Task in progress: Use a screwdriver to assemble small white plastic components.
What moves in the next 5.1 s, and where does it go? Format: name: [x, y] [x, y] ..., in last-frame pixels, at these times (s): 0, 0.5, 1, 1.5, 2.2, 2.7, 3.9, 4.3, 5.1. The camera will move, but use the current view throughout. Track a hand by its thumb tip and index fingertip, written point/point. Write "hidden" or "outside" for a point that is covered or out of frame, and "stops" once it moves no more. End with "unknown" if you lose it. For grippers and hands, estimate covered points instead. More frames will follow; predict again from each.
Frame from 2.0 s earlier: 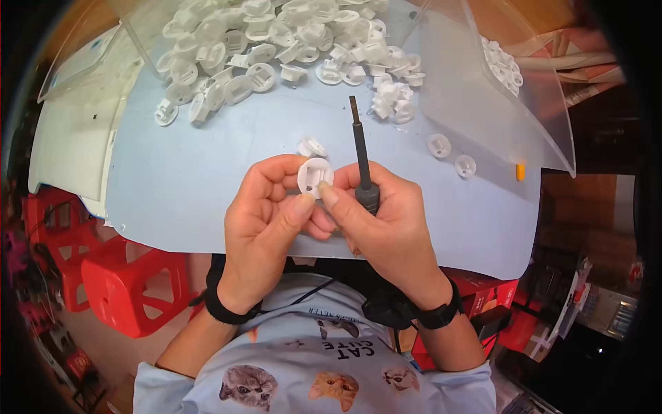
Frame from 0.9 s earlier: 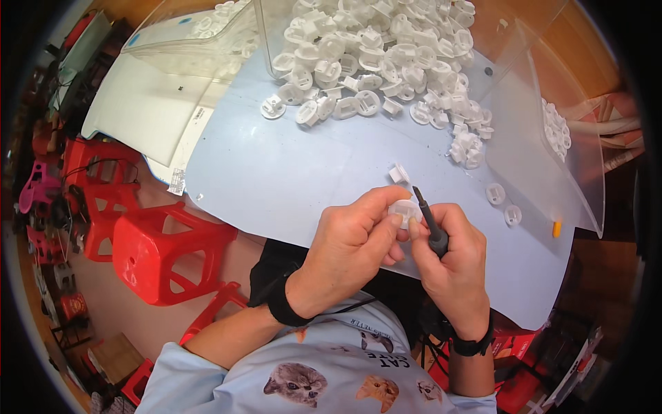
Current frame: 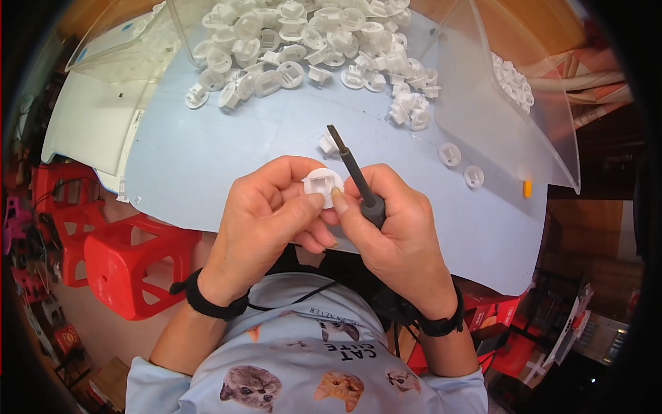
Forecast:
dark gray screwdriver: [358, 178] [354, 181] [327, 219] [329, 225] [373, 188] [371, 183] [376, 183] [368, 218] [359, 210]
round white plastic component: [324, 186] [327, 184] [326, 190] [327, 198] [333, 201] [329, 190] [312, 171] [315, 174] [319, 175]
left hand: [317, 190]/[327, 181] [324, 186]/[334, 178] [322, 186]/[335, 187] [320, 198]/[336, 195] [308, 186]/[330, 186] [306, 171]/[326, 180] [289, 153]/[318, 167] [289, 153]/[314, 163] [294, 160]/[324, 165]
right hand: [342, 204]/[352, 197] [341, 205]/[356, 196] [334, 219]/[350, 208] [326, 228]/[349, 218] [347, 210]/[357, 204] [347, 203]/[352, 194] [362, 210]/[368, 198] [377, 245]/[380, 225] [371, 236]/[375, 217]

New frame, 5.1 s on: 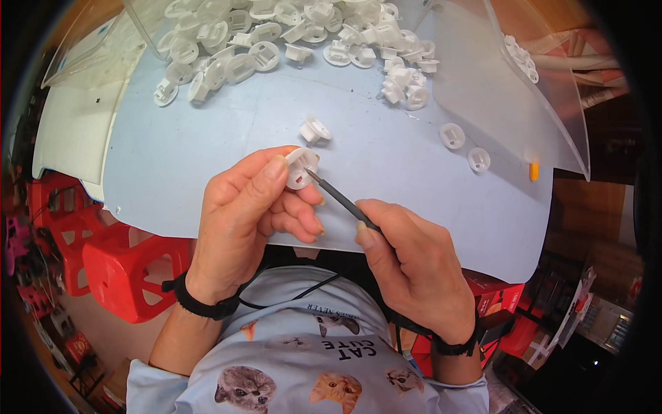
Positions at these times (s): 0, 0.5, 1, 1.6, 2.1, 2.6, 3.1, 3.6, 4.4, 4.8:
dark gray screwdriver: [350, 206] [350, 206] [338, 197] [335, 194] [332, 196] [371, 210] [337, 209] [327, 207] [324, 202] [321, 207]
round white plastic component: [301, 168] [300, 166] [298, 166] [296, 172] [295, 174] [287, 174] [291, 173] [295, 174] [299, 171] [298, 169]
left hand: [270, 154]/[308, 156] [270, 154]/[306, 154] [268, 153]/[305, 155] [274, 158]/[305, 161] [275, 163]/[303, 163] [255, 159]/[298, 164] [257, 160]/[300, 161] [266, 162]/[305, 162] [275, 165]/[308, 156] [270, 161]/[303, 154]
right hand: [365, 235]/[369, 213] [365, 235]/[368, 213] [367, 234]/[362, 204] [369, 223]/[364, 212] [366, 230]/[375, 228] [394, 242]/[389, 221] [391, 254]/[373, 226] [388, 258]/[370, 231] [374, 248]/[388, 252] [367, 244]/[372, 245]

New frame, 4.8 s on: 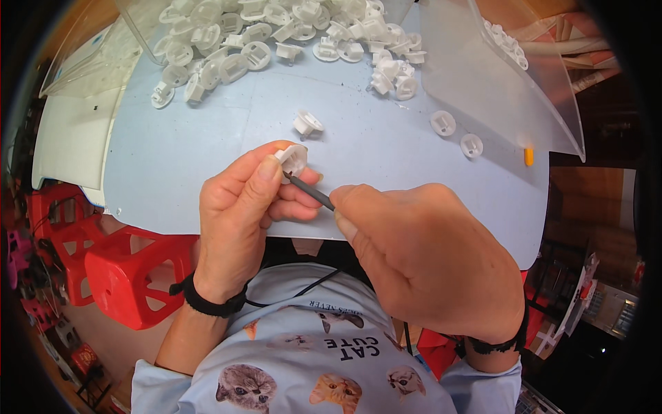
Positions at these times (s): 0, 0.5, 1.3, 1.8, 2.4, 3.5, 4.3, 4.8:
dark gray screwdriver: [316, 195] [314, 184] [358, 187] [370, 189] [347, 204] [304, 191] [324, 152] [507, 51]
round white plastic component: [293, 161] [293, 162] [276, 173] [270, 164] [275, 166] [271, 164] [304, 193] hidden
left hand: [264, 154]/[297, 147] [269, 154]/[296, 146] [240, 153]/[291, 163] [232, 145]/[286, 167] [235, 146]/[289, 165] [233, 152]/[281, 152] [263, 172]/[316, 167] [292, 220]/[323, 204]
right hand: [362, 229]/[367, 230] [367, 239]/[356, 211] [376, 218]/[381, 203] [386, 222]/[386, 195] [371, 236]/[372, 217] [352, 251]/[358, 245] [330, 194]/[352, 186] [473, 43]/[474, 47]

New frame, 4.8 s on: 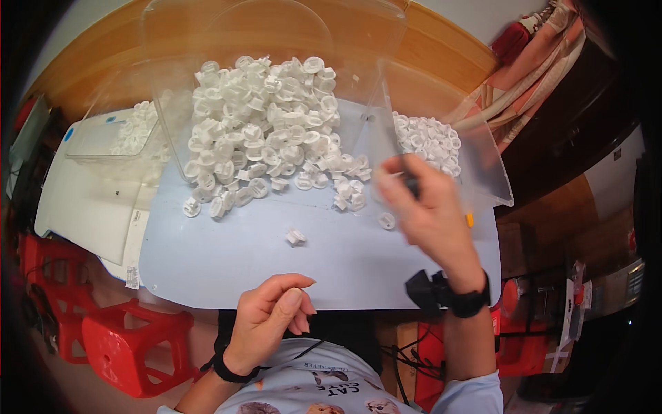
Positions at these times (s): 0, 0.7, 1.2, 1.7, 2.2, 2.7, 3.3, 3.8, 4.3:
dark gray screwdriver: [407, 172] [303, 195] [321, 262] [318, 258] [333, 250] [329, 247] [323, 261] [315, 262] [313, 263]
round white plastic component: hidden [293, 208] [279, 260] [287, 277] [293, 272] [289, 261] [293, 270] stops
left hand: [294, 292]/[310, 283] [264, 263]/[283, 254] [260, 258]/[281, 241] [266, 257]/[289, 262] [273, 264]/[296, 259] [286, 274]/[277, 250] [287, 279]/[288, 250] stops
right hand: [382, 178]/[388, 174] [304, 208]/[307, 201] [308, 282]/[306, 254] [305, 279]/[308, 276] [314, 270]/[316, 276] [307, 269]/[305, 279] [308, 277]/[307, 274] [304, 277]/[305, 270] [307, 280]/[313, 274]

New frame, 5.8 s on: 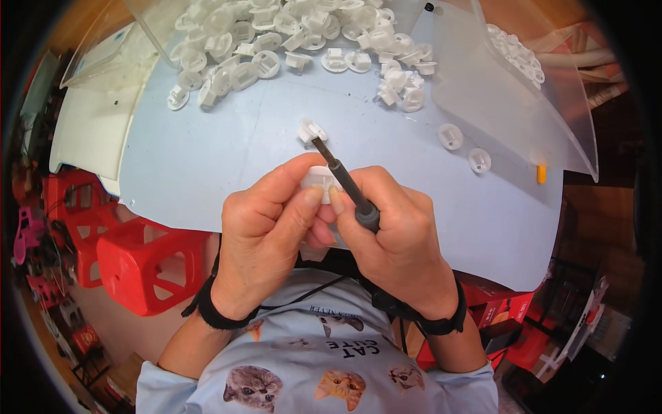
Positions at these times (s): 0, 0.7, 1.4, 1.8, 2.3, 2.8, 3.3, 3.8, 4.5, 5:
dark gray screwdriver: [350, 187] [333, 214] [337, 221] [333, 227] [381, 174] [382, 185] [340, 201] [331, 204] [350, 211] [343, 204]
round white plastic component: [322, 183] [319, 187] [323, 198] [318, 203] [319, 199] [310, 167] [307, 164] [315, 174] [311, 164] [312, 165]
left hand: [319, 188]/[326, 160] [313, 187]/[329, 173] [315, 199]/[336, 196] [302, 210]/[324, 197] [293, 188]/[321, 178] [297, 172]/[315, 142] [288, 167]/[310, 142] [306, 173]/[323, 160] [287, 147]/[317, 147] [288, 150]/[316, 147]
right hand: [340, 209]/[357, 203] [329, 222]/[346, 213] [334, 229]/[352, 226] [334, 232]/[344, 227] [337, 206]/[343, 213] [363, 222]/[376, 196] [366, 250]/[368, 219] [372, 272]/[367, 225] [377, 259]/[375, 218] [371, 255]/[369, 216]

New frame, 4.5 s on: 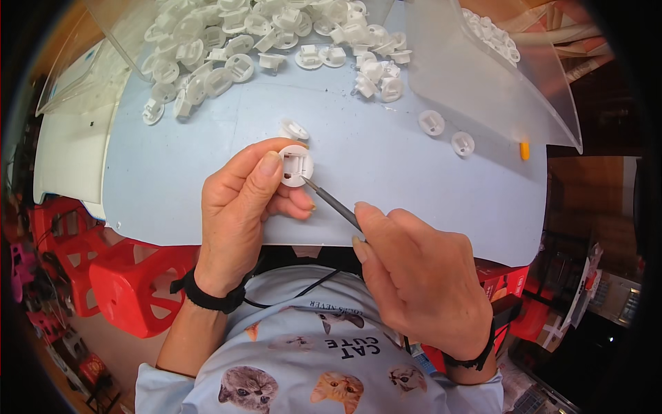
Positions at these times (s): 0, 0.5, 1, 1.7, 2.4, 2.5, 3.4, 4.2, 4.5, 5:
dark gray screwdriver: [339, 208] [331, 202] [320, 199] [315, 197] [341, 199] [341, 199] [328, 188] [328, 186] stops
round white plastic component: [295, 166] [295, 167] [285, 164] [282, 167] [275, 163] [275, 162] [286, 165] stops
left hand: [269, 151]/[299, 147] [270, 154]/[297, 148] [264, 155]/[289, 143] [264, 161]/[285, 145] [252, 155]/[276, 135] [252, 155]/[276, 135] [264, 158]/[285, 139] [266, 155]/[293, 144] [267, 157]/[293, 146] [262, 154]/[293, 145]
right hand: [372, 253]/[365, 213] [365, 250]/[358, 211] [351, 254]/[343, 210] [343, 238]/[336, 212] [367, 238]/[361, 211] [369, 236]/[363, 208] [372, 227]/[373, 214] [381, 218]/[382, 203] [381, 220]/[374, 202] [379, 222]/[371, 203]

